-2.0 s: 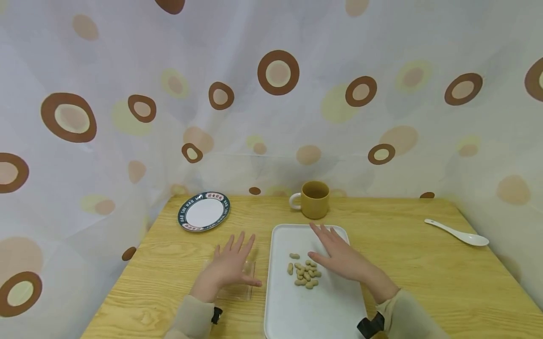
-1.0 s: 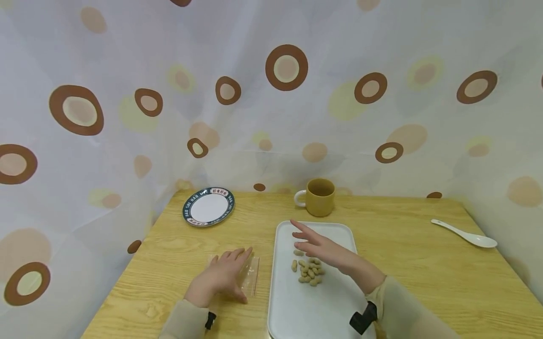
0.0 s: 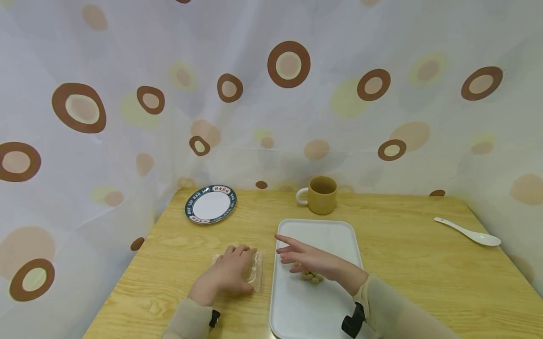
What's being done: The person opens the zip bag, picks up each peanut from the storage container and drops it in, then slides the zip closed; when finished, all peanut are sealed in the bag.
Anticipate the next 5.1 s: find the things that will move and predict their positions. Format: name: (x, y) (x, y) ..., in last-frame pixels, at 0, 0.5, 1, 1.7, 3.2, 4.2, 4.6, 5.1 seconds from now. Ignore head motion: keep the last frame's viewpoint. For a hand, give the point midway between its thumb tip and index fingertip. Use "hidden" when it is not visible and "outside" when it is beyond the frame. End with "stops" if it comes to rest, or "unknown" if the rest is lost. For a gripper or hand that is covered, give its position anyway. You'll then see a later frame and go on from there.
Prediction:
clear zip bag: (247, 271) (254, 261) (261, 256) (270, 257) (267, 259) (268, 256) (267, 255) (267, 252)
left hand: (262, 264) (267, 254) (275, 251) (280, 250) (279, 252) (277, 250) (274, 246) (265, 242)

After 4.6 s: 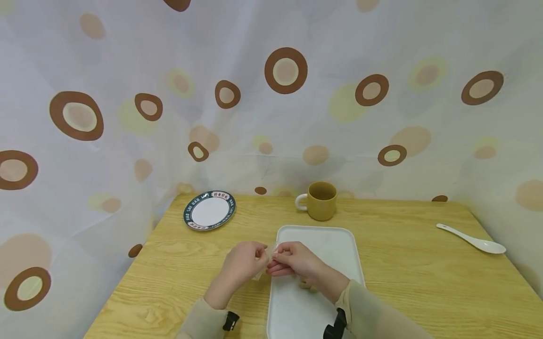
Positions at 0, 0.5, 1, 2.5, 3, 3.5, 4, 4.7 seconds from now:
clear zip bag: (265, 263) (264, 259) (265, 256) (269, 256) (271, 256) (271, 255) (271, 254) (270, 250)
left hand: (272, 253) (263, 249) (263, 242) (284, 248) (287, 248) (287, 246) (288, 247) (284, 244)
right hand: (278, 254) (282, 252) (289, 248) (287, 240) (280, 246) (276, 248) (278, 245) (298, 239)

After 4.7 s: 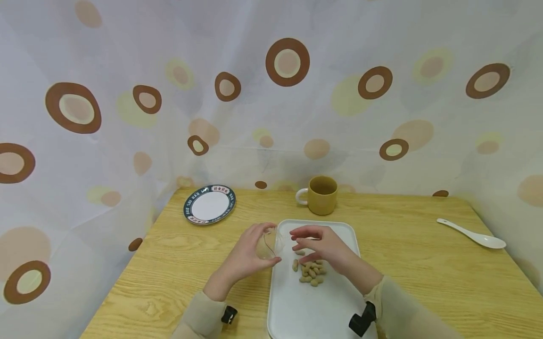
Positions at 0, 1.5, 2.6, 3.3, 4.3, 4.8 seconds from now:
peanut in shell: (317, 261) (315, 259) (315, 245) (302, 235) hidden hidden
right hand: (299, 234) (322, 255) (321, 242) (310, 234) (295, 238) (307, 239)

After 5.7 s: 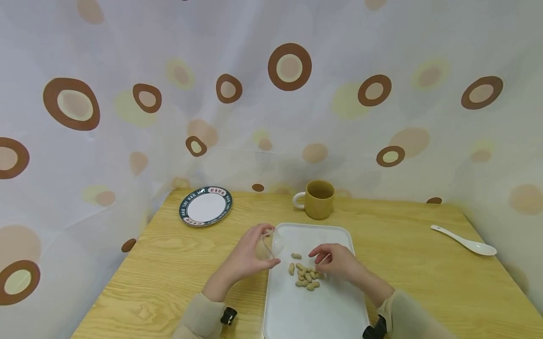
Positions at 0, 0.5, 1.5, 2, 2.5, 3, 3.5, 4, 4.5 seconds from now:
clear zip bag: (268, 246) (268, 246) (269, 248) (271, 250) stops
peanut in shell: (318, 275) (318, 274) (321, 268) (311, 250) (303, 243) (292, 242) hidden hidden hidden
left hand: (283, 240) (283, 240) (283, 243) (285, 245) (288, 245) stops
right hand: (317, 260) (318, 266) (321, 260) (316, 242) (309, 238) (299, 238) (298, 240) (306, 244) (314, 256)

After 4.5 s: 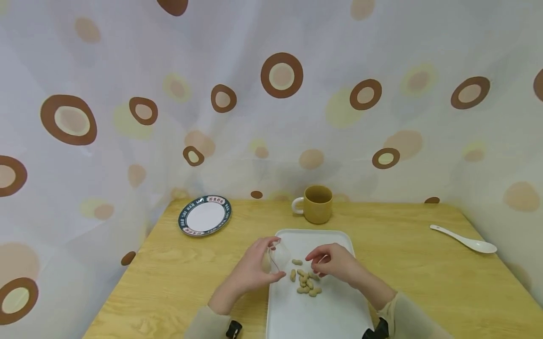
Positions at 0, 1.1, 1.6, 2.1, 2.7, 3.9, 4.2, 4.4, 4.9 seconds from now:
peanut in shell: (315, 276) (313, 275) (313, 274) (311, 260) (295, 246) hidden hidden hidden hidden
right hand: (314, 261) (319, 273) (319, 272) (317, 258) (303, 244) (303, 248) (307, 251) (310, 254) (315, 267)

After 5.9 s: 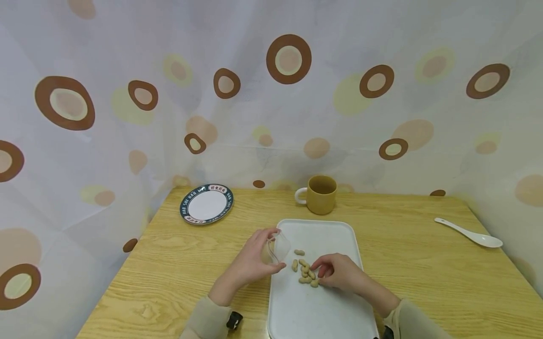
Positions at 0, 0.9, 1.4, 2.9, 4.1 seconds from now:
peanut in shell: (316, 282) (318, 262) (306, 253) hidden hidden
right hand: (320, 273) (323, 256) (314, 249) (305, 242) (313, 260)

